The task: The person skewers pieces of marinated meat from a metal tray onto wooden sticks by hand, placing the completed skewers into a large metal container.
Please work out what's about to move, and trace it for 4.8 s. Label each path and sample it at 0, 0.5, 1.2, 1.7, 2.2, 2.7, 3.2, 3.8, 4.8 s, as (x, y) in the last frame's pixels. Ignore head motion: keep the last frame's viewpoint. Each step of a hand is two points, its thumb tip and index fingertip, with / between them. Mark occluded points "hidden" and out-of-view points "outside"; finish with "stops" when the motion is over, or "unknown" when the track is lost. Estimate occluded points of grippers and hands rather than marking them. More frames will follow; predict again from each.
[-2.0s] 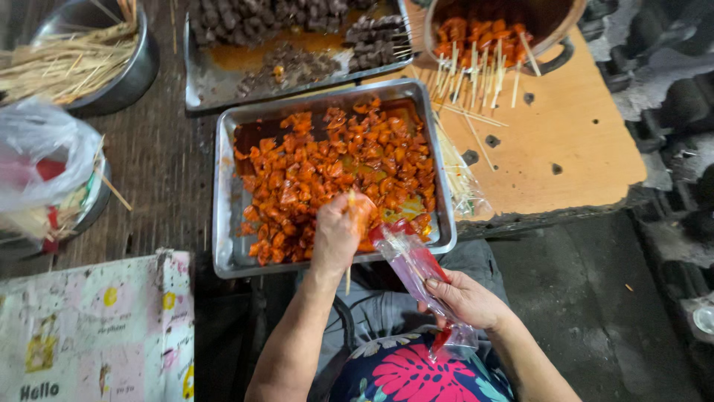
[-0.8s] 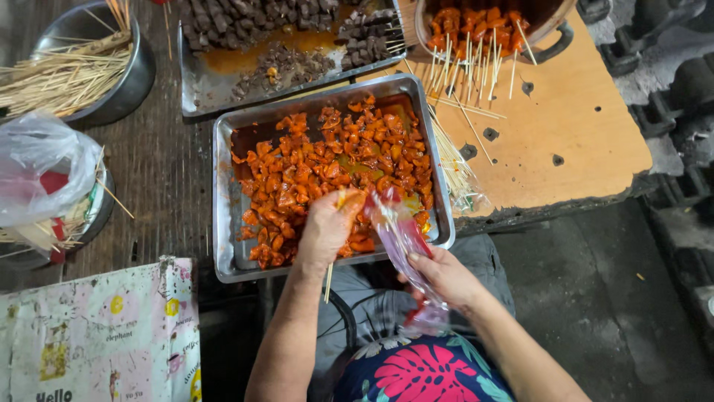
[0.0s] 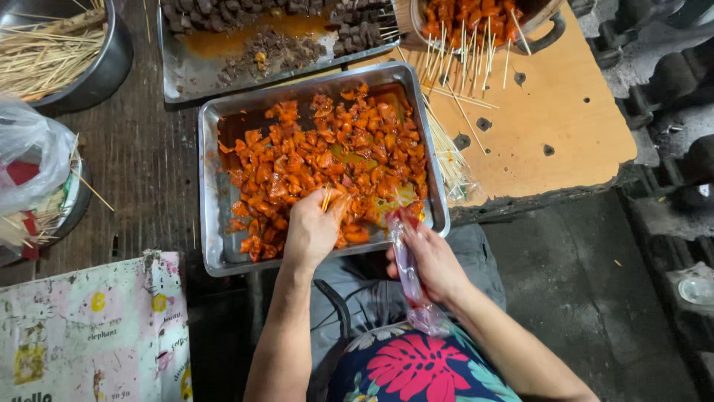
clear and red plastic wrapper: (413, 274) (430, 303) (596, 310) stops
bunch of bare wooden skewers: (326, 207) (401, 224) (343, 239) (438, 213) (441, 215) (407, 206) (389, 212) (381, 215) (373, 199)
wooden skewer with orange meat: hidden hidden hidden hidden hidden (383, 211) (369, 219) (365, 229) (354, 211)
left hand: (346, 200)/(345, 198) (406, 225)/(396, 231) (306, 196)/(317, 193) (368, 201)/(363, 185) (376, 185)/(375, 184) (326, 160)/(324, 151) (316, 169)/(315, 158) (331, 184)/(331, 175) (284, 183)/(281, 172)
right hand: (406, 230)/(396, 240) (427, 282)/(411, 285) (571, 253)/(580, 236) (446, 256)/(435, 254) (450, 262)/(436, 251) (414, 253)/(407, 249) (403, 259)/(395, 252) (394, 263)/(387, 260) (385, 248)/(380, 247)

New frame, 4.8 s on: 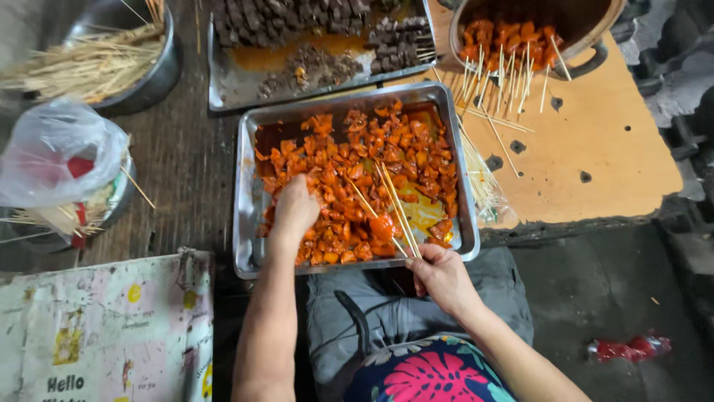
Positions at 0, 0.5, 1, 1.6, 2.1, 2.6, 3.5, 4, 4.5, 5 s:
bunch of bare wooden skewers: (399, 212) (385, 232) (387, 237) (411, 216) (410, 218) (398, 225) (429, 220) (412, 222) (401, 229) (456, 206)
wooden skewer with orange meat: (379, 223) (369, 240) (373, 249) (389, 221) (390, 224) (380, 232) (409, 224) (393, 226) (386, 238) (434, 210)
left hand: (313, 191)/(311, 181) (317, 190)/(319, 182) (334, 199)/(337, 192) (309, 190)/(307, 179) (329, 178)/(327, 169) (329, 179)/(330, 173) (366, 174)/(367, 165) (357, 173)/(358, 167) (373, 207)/(374, 198) (358, 161)/(365, 150)
right hand: (408, 262)/(403, 260) (403, 277)/(395, 273) (402, 281)/(396, 277) (418, 260)/(411, 257) (420, 265)/(414, 260) (411, 271)/(406, 267) (438, 267)/(432, 264) (421, 267)/(415, 263) (410, 276)/(403, 269) (455, 253)/(450, 246)

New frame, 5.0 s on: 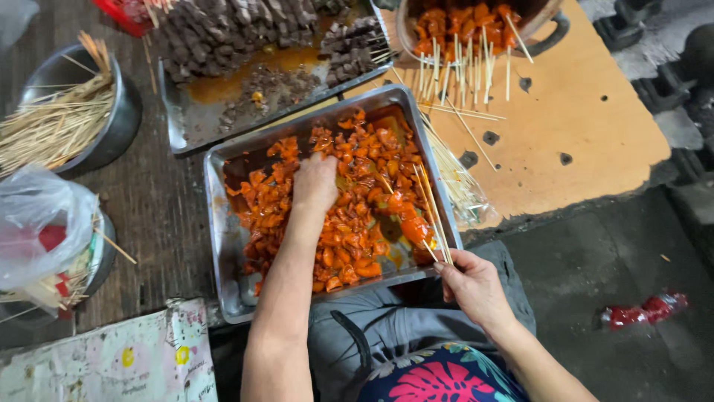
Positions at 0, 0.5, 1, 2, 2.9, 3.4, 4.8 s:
bunch of bare wooden skewers: (433, 214) (411, 226) (439, 220) (394, 236) (380, 236) (410, 209) (462, 190)
wooden skewer with orange meat: (411, 221) (387, 233) (415, 226) (369, 241) (358, 246) (380, 210) (472, 38)
left hand: (326, 180)/(332, 166) (334, 185)/(338, 178) (311, 166)/(310, 144) (319, 186)/(322, 175) (327, 206)/(330, 195) (297, 224)/(287, 213) (312, 184)/(314, 171)
right hand: (438, 265)/(432, 257) (423, 275)/(417, 269) (446, 269)/(440, 264) (412, 286)/(406, 280) (391, 286)/(385, 283) (424, 259)/(417, 252) (465, 238)/(456, 223)

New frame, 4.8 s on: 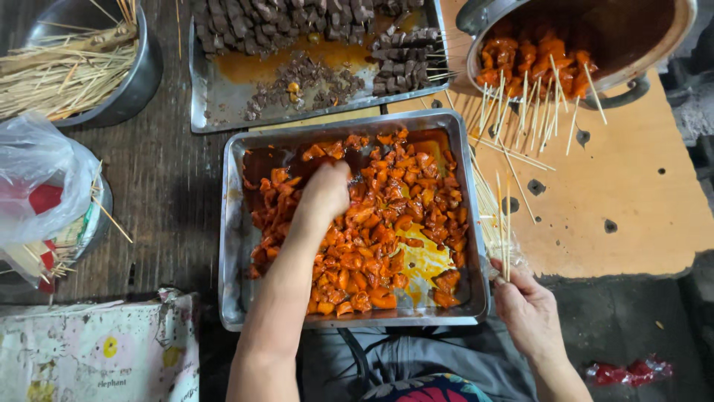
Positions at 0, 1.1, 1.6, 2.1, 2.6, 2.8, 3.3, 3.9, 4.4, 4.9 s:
bunch of bare wooden skewers: (504, 229) (417, 267) (400, 275) (390, 269) (374, 256) (375, 264) (426, 278) (452, 268) (408, 277) (397, 273)
wooden skewer with orange meat: hidden (397, 273) (380, 282) (376, 287) (354, 266) (357, 277) (402, 285) (426, 271) (386, 285) (379, 288)
left hand: (337, 190)/(342, 176) (346, 219)/(346, 210) (332, 229)/(339, 223) (353, 249)/(358, 239) (370, 280)/(369, 268) (362, 267)/(362, 263) (275, 285)/(271, 270) (346, 205)/(349, 199) (336, 226)/(340, 217) (348, 248)/(354, 239)
right hand: (499, 281)/(491, 263) (430, 326)/(425, 319) (418, 331)/(412, 323) (401, 324)/(396, 324) (389, 308)/(385, 310) (393, 314)/(394, 319) (441, 328)/(437, 331) (454, 322)/(451, 322) (423, 333)/(420, 330) (406, 329)/(405, 330)

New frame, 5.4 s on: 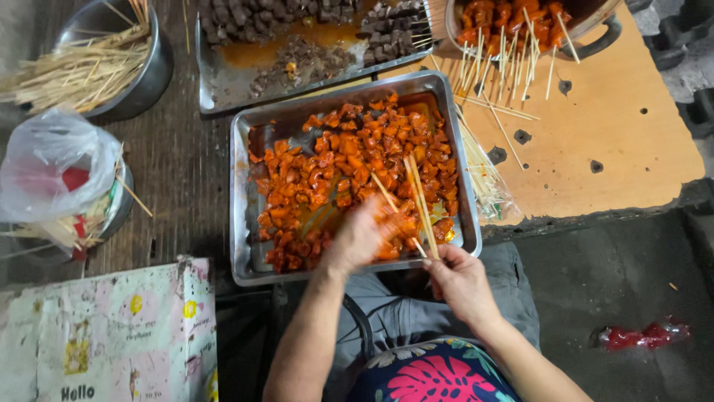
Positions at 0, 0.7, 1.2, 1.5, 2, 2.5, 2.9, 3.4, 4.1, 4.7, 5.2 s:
bunch of bare wooden skewers: (422, 208) (447, 202) (434, 206) (436, 209) (415, 213) (410, 214) (408, 209) (447, 200) (439, 201) (405, 218) (401, 218)
wooden skewer with orange meat: (399, 217) (423, 208) (413, 214) (416, 215) (394, 221) (390, 225) (389, 215) (425, 207) (416, 208) (386, 226) (384, 230)
left hand: (396, 222)/(393, 202) (320, 170)/(321, 167) (349, 160)/(350, 148) (337, 175)/(339, 162) (342, 159)/(341, 154) (354, 175)/(353, 162) (389, 204)/(390, 190) (368, 151)/(363, 129) (334, 195)/(335, 188) (334, 167)/(334, 157) (348, 178)/(350, 169)
right hand: (427, 260)/(426, 263) (448, 253)/(447, 251) (442, 258)/(442, 261) (442, 260)/(441, 260) (429, 267)/(426, 261) (423, 267)/(419, 263) (415, 261)/(414, 262) (452, 257)/(450, 257) (442, 258)/(439, 258) (423, 270)/(419, 267) (416, 268)/(413, 268)

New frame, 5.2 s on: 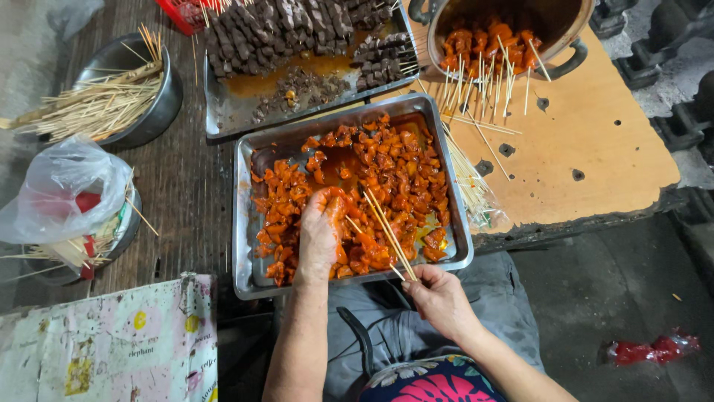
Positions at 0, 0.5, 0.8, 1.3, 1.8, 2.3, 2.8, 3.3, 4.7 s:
bunch of bare wooden skewers: (389, 234) (391, 235) (434, 219) (459, 209) (442, 211) (407, 229) (409, 230) (404, 234) (401, 239)
wooden skewer with orange meat: (374, 247) (372, 248) (409, 224) (432, 209) (418, 217) (387, 238) (386, 240) (381, 243) (377, 248)
left hand: (337, 198)/(339, 190) (357, 224)/(368, 216) (350, 182)/(346, 164) (369, 161)/(373, 152) (346, 188)/(344, 181) (340, 185)/(343, 177) (342, 198)/(343, 191) (337, 200)/(337, 192) (334, 197)/(336, 191)
right hand: (406, 283)/(404, 282) (407, 284)/(404, 285) (441, 271)/(437, 270) (460, 256)/(456, 255) (449, 261)/(445, 259) (422, 279)/(419, 277) (421, 281)/(418, 279) (420, 285)/(416, 282) (418, 289)/(415, 288)

